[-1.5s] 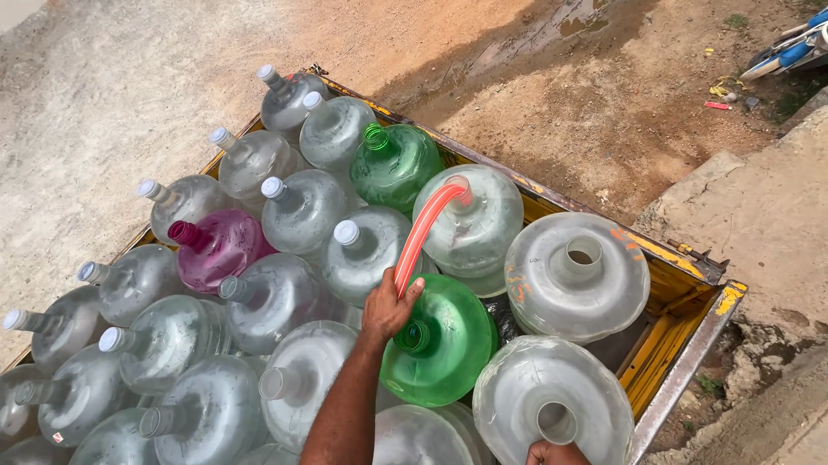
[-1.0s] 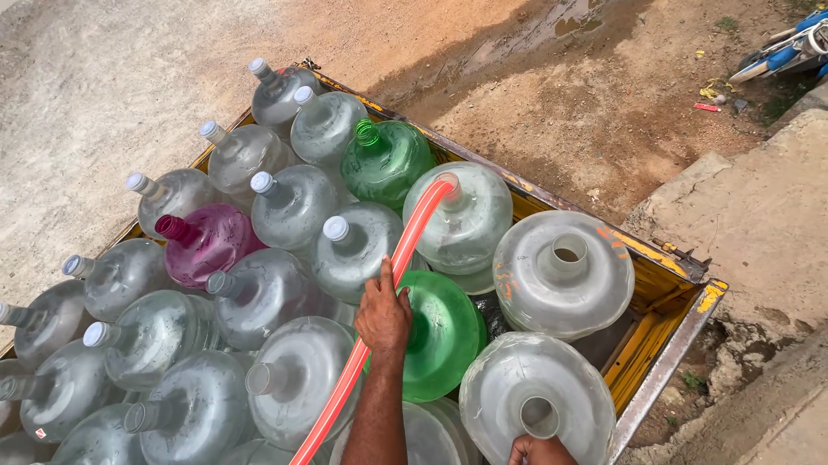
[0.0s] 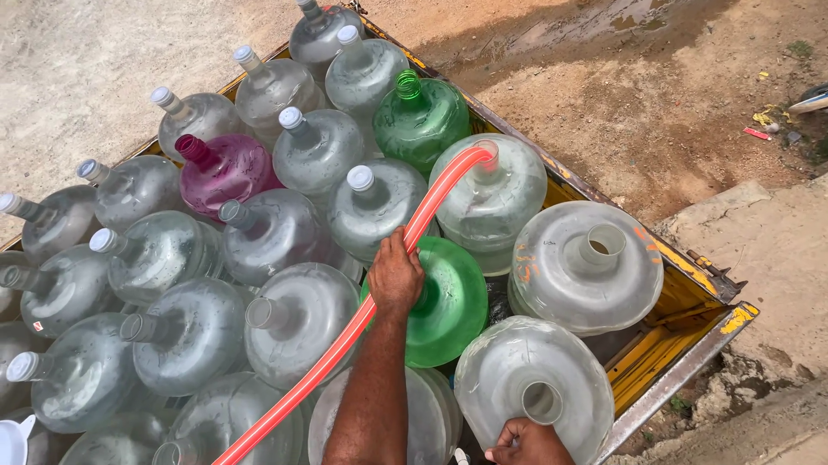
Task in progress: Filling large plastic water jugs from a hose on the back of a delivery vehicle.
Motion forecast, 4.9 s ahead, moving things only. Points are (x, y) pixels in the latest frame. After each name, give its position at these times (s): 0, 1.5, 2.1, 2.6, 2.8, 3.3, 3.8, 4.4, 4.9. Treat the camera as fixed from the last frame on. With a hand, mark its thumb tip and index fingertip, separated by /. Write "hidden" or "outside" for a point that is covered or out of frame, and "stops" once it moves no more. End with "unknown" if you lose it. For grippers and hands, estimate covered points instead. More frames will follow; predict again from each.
right hand: (488, 453)/(507, 455) (484, 446)/(501, 453) (484, 447)/(502, 453) (485, 448)/(501, 454) (485, 449)/(501, 454) (487, 455)/(502, 459) (711, 360)/(704, 326) (553, 357)/(578, 341) (547, 356)/(558, 336)

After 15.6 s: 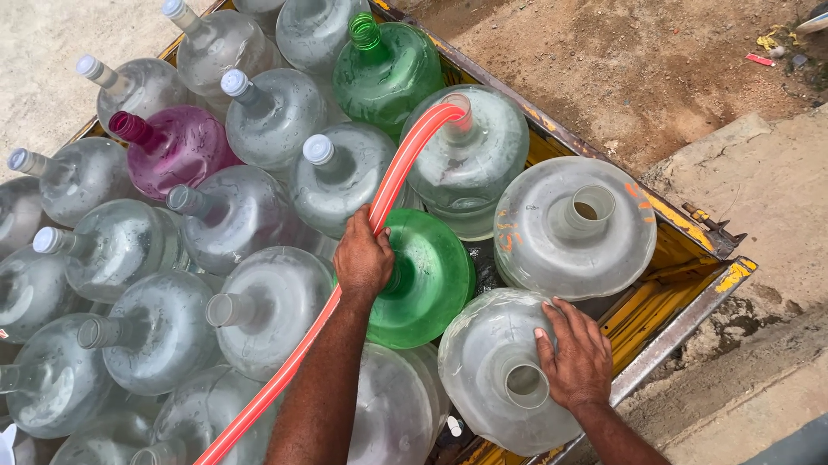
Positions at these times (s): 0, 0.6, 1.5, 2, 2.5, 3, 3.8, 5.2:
orange striped hose: (338, 296) (341, 292) (374, 256) (418, 292) (422, 315) (492, 287) stops
pale blue jug cap: hidden hidden hidden hidden hidden (561, 361) (447, 165) hidden
left hand: (386, 230)/(365, 205) (389, 235)/(367, 209) (405, 258)/(389, 218) (446, 301)/(453, 252) (487, 306)/(481, 255) (582, 421)/(597, 365) (459, 165)/(437, 139) (472, 98)/(463, 97)
right hand: (538, 332)/(548, 305) (537, 334)/(547, 308) (540, 335)/(550, 310) (541, 337)/(552, 312) (551, 333)/(561, 313) (630, 352)/(563, 327) (548, 333)/(568, 310) unknown

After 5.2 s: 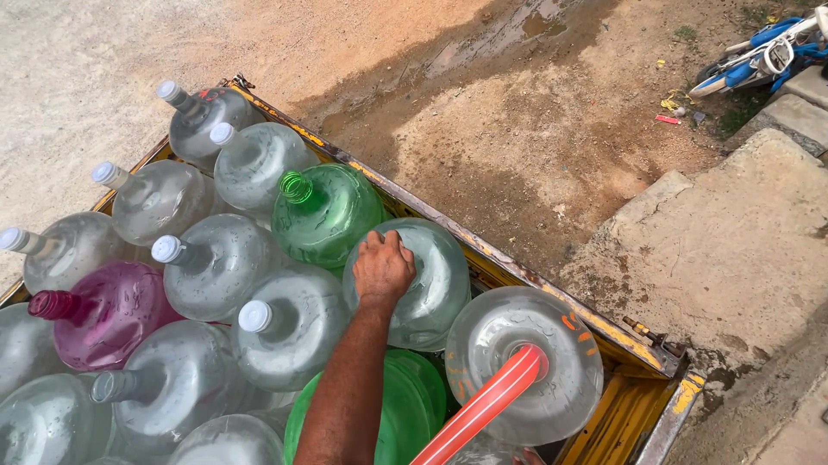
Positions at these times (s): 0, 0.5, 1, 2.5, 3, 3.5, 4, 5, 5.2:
left hand: (402, 248)/(393, 246) (407, 252)/(397, 239) outside outside outside outside outside outside outside

